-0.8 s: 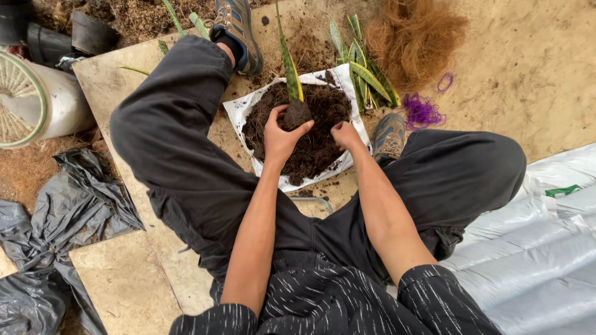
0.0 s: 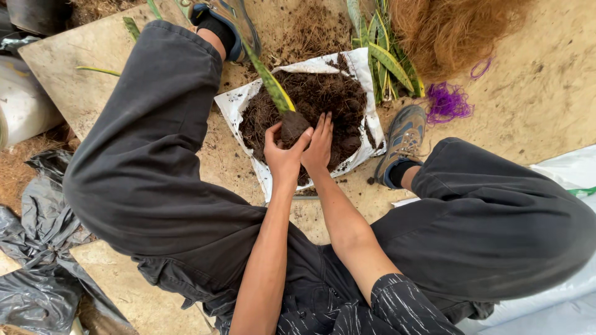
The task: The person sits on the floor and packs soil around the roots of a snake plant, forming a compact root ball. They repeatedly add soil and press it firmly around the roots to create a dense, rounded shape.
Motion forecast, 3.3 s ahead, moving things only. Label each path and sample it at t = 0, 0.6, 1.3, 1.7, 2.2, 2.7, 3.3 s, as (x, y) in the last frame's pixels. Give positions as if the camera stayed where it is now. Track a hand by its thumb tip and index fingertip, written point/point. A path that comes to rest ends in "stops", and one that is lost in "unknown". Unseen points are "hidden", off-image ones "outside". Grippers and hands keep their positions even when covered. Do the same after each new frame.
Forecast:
snake plant with soil root ball: (292, 120) (294, 122) (294, 122) (311, 129) (340, 160) (355, 178) (392, 184)
handful of dark soil: hidden hidden (332, 155) (344, 166) (373, 184) (380, 200) hidden
left hand: (309, 131)/(286, 122) (312, 133)/(288, 125) (312, 132)/(288, 123) (332, 145)/(302, 119) (360, 187)/(326, 145) (383, 204)/(361, 166) (409, 204)/(388, 181)
right hand: (303, 136)/(325, 106) (309, 137)/(319, 139) (320, 146)/(315, 136) (345, 158)/(329, 144) (374, 184)/(361, 160) (391, 186)/(374, 170) (419, 166)/(377, 157)

